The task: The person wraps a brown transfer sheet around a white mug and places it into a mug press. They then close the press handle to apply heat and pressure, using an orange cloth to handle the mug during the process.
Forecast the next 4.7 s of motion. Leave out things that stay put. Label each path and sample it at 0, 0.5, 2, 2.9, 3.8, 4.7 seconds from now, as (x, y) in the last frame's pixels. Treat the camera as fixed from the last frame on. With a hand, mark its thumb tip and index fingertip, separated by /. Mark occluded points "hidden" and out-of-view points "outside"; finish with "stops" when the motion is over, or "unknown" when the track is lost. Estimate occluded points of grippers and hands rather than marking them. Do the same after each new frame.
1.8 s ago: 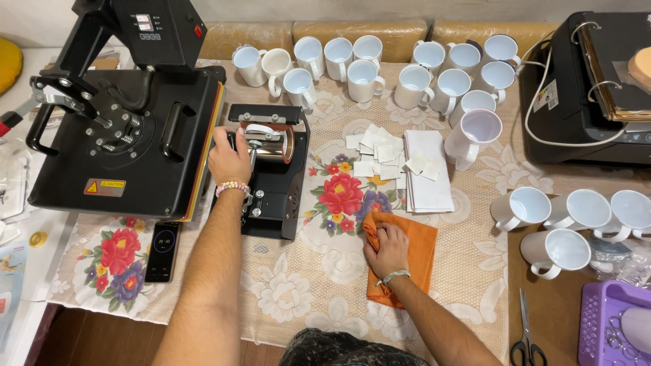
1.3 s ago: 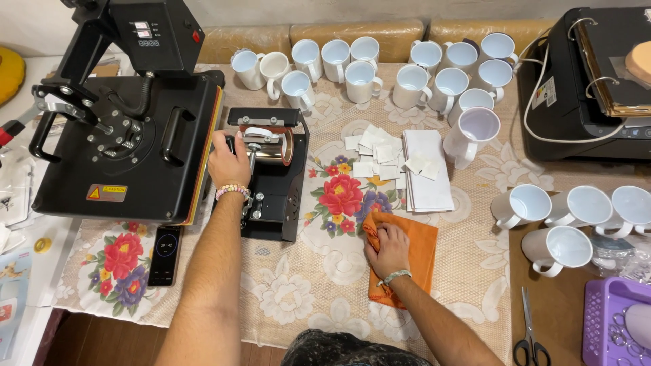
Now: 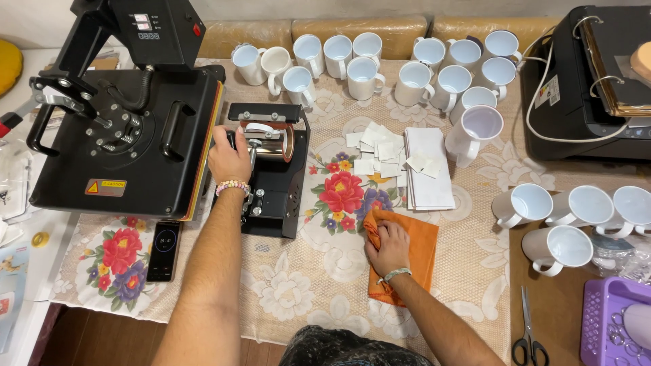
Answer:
right hand: (368, 242)/(377, 236) (368, 241)/(377, 236) (413, 186)/(411, 180) (422, 198)/(426, 193) (359, 239)/(373, 245) (362, 236)/(376, 223)

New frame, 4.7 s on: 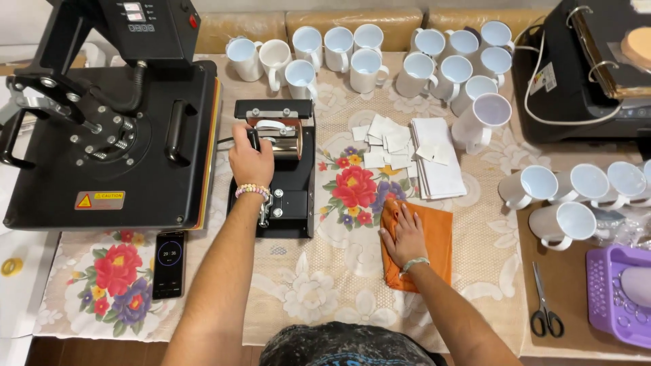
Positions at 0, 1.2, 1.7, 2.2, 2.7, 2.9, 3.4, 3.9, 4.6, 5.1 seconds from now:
left hand: (262, 139)/(251, 131) (261, 143)/(253, 136) (262, 142)/(252, 135) (258, 124)/(253, 135) (253, 126)/(260, 139) (257, 129)/(268, 146) (259, 135)/(265, 149) (256, 118)/(261, 145) stops

